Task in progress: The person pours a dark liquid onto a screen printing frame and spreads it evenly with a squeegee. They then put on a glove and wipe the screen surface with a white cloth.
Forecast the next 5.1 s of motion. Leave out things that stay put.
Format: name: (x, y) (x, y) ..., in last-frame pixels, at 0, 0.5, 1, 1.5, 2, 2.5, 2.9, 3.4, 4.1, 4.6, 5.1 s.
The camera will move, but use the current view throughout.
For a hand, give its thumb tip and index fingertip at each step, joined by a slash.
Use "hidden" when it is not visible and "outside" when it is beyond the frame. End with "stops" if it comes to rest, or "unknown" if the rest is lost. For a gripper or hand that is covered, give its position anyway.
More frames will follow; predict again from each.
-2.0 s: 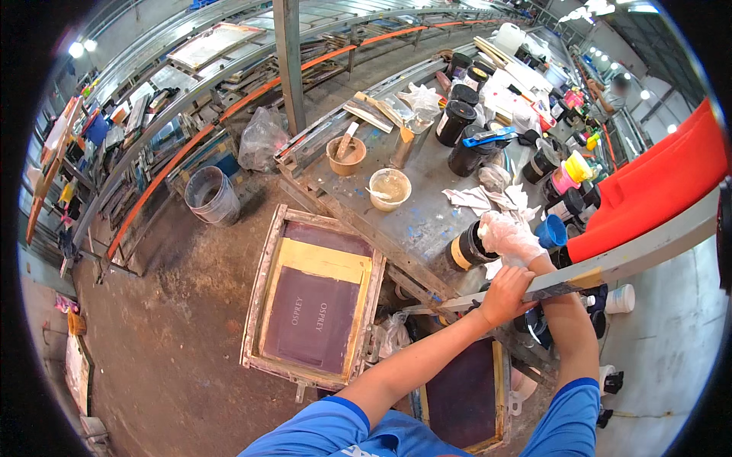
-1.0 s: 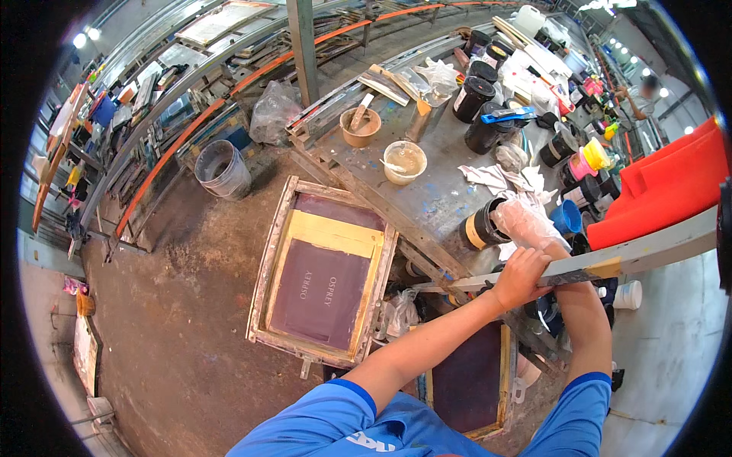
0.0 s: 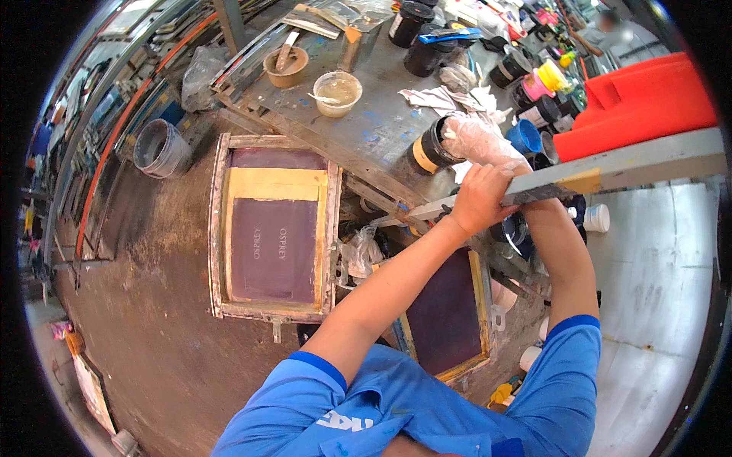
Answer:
white cloth: (452, 129) (551, 194) (444, 331) (456, 317) (468, 333) (472, 326) (475, 316) (456, 279) (417, 349) (405, 317) (473, 295)
left hand: (515, 204)/(514, 176) (512, 194)/(506, 170) (507, 188)/(501, 164) (405, 274)/(392, 254) (404, 273)/(393, 255) (404, 274)/(394, 257) (404, 274)/(395, 255) (405, 273)/(396, 255) stops
right hand: (456, 140)/(460, 135) (554, 197)/(550, 183) (484, 341)/(490, 333) (449, 314)/(456, 309) (464, 334)/(462, 328) (470, 327)/(477, 321) (474, 320)/(475, 315) (450, 283)/(449, 280) (419, 361)/(415, 353) (407, 327)/(403, 317) (473, 301)/(475, 293)

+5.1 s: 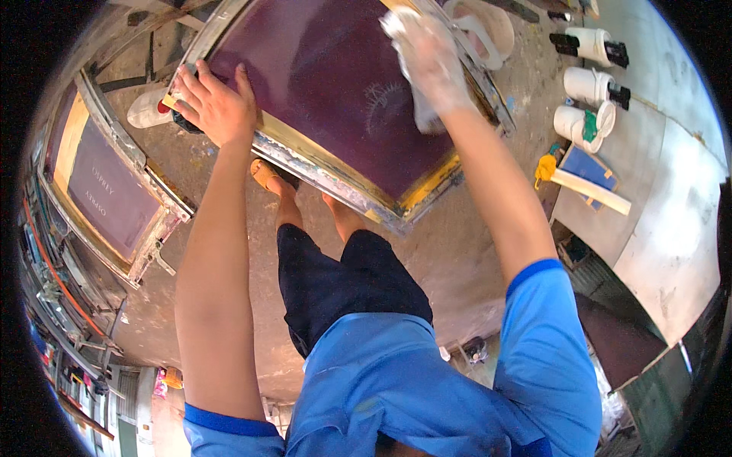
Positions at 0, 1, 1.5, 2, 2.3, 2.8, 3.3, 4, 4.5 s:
white cloth: (399, 25) (430, 69) (417, 89) (380, 105) (380, 19) (380, 17) (389, 94) (366, 1) outside
right hand: (407, 34)/(404, 21) (432, 78)/(428, 62) (420, 95)/(416, 81) (392, 111)/(381, 101) (389, 31)/(388, 16) (382, 27)/(375, 21) (435, 85)/(442, 70) (372, 9)/outside (375, 13)/(370, 5)

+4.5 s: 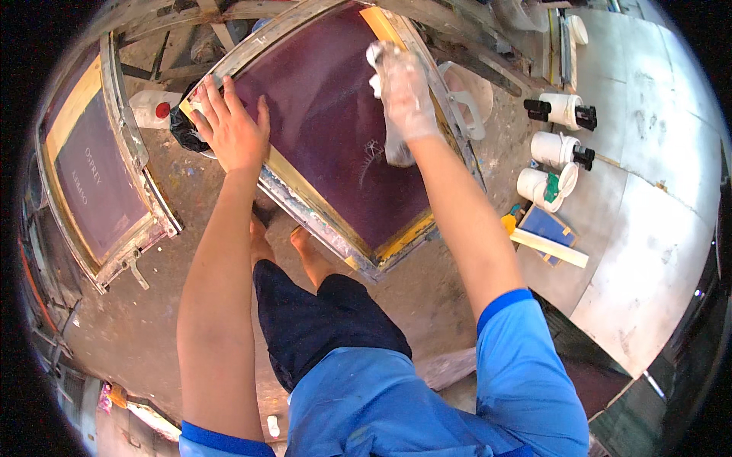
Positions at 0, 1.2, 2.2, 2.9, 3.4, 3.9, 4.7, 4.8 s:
white cloth: (379, 59) (318, 193) (289, 110) (296, 138) (286, 159) (312, 148) (369, 89) (379, 125)
left hand: (262, 98)/(226, 76) (246, 98)/(224, 83) (236, 99)/(220, 86) (240, 100)/(226, 88) (240, 101)/(224, 91) (241, 102)/(229, 89) (242, 103)/(229, 92) (242, 105)/(229, 97)
right hand: (381, 73)/(378, 65) (332, 214)/(318, 192) (292, 126)/(291, 120) (298, 149)/(301, 143) (293, 159)/(292, 145) (315, 152)/(319, 151) (377, 95)/(380, 81) (380, 122)/(385, 111)

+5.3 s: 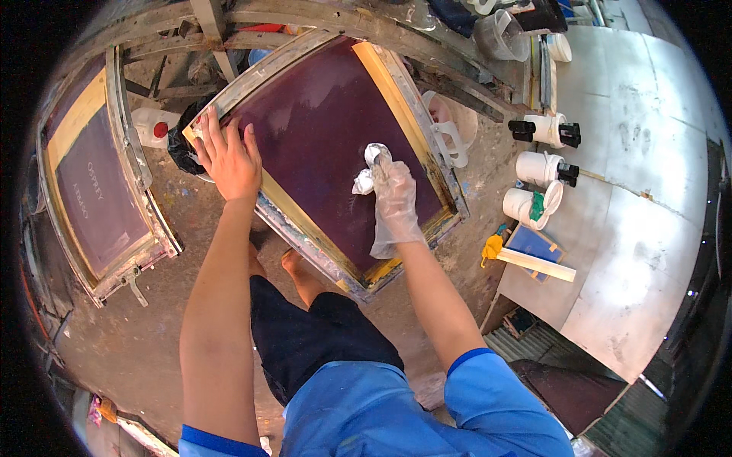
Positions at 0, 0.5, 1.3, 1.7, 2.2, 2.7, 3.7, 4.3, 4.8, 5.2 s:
white cloth: (373, 163) (284, 195) (304, 216) (350, 262) (321, 232) (337, 231) (330, 242) (315, 228) (349, 268) (389, 181)
left hand: (249, 126)/(236, 116) (248, 125)/(236, 113) (253, 119)/(240, 107) (251, 121)/(238, 108) (250, 119)/(237, 104) (246, 119)/(229, 106) (251, 118)/(232, 103) stops
right hand: (379, 163)/(381, 149) (299, 205)/(294, 196) (318, 233)/(311, 226) (355, 274)/(352, 264) (332, 227)/(324, 224) (343, 250)/(343, 221) (337, 251)/(329, 240) (321, 235)/(315, 225) (347, 263)/(341, 256) (392, 198)/(393, 182)

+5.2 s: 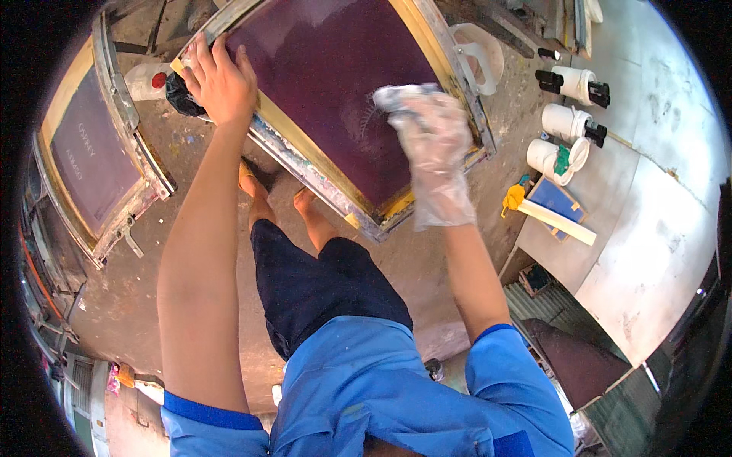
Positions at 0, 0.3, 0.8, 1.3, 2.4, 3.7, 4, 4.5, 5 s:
white cloth: (403, 99) (449, 92) (450, 101) (435, 75) (454, 128) (403, 197) (368, 199) (375, 201) (436, 145)
left hand: (243, 46)/(223, 32) (244, 49)/(224, 35) (243, 51)/(225, 42) (245, 49)/(227, 41) (245, 50)/(225, 41) (242, 177)/(234, 167) (336, 237)/(346, 221) (342, 240)/(358, 203) (343, 236)/(354, 204)
right hand: (406, 119)/(407, 98) (459, 128)/(465, 104) (458, 123)/(450, 107) (446, 104)/(440, 85) (450, 137)/(447, 127) (412, 202)/(403, 192) (382, 205)/(373, 200) (383, 202)/(371, 194) (443, 154)/(426, 146)

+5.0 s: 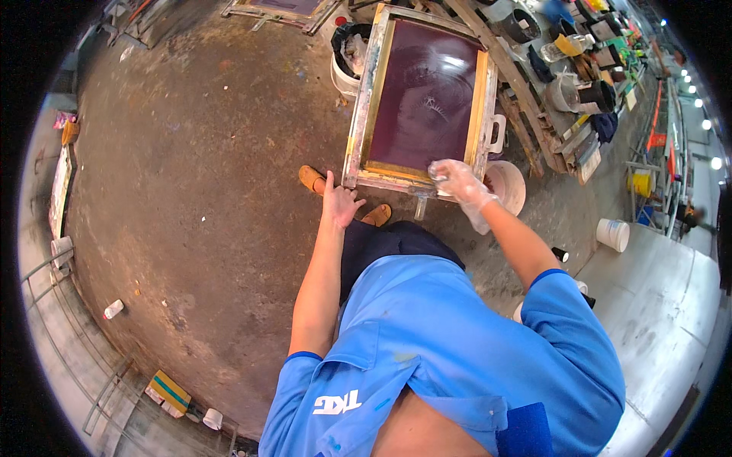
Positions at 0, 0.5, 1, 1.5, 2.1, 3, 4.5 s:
white cloth: (438, 174) (425, 177) (454, 163) (453, 168) (458, 147) (411, 174) (357, 134)
left hand: (327, 171)/(348, 179) (324, 166)/(348, 173) (335, 174)/(344, 177) (350, 175)/(346, 179) (356, 171)/(340, 184) (366, 191)/(339, 183) (351, 203)/(338, 187)
right hand: (438, 184)/(431, 169) (424, 181)/(418, 172) (476, 155)/(473, 145) (466, 179)/(459, 170) (467, 149)/(458, 147) (417, 187)/(420, 182) (362, 128)/(356, 131)

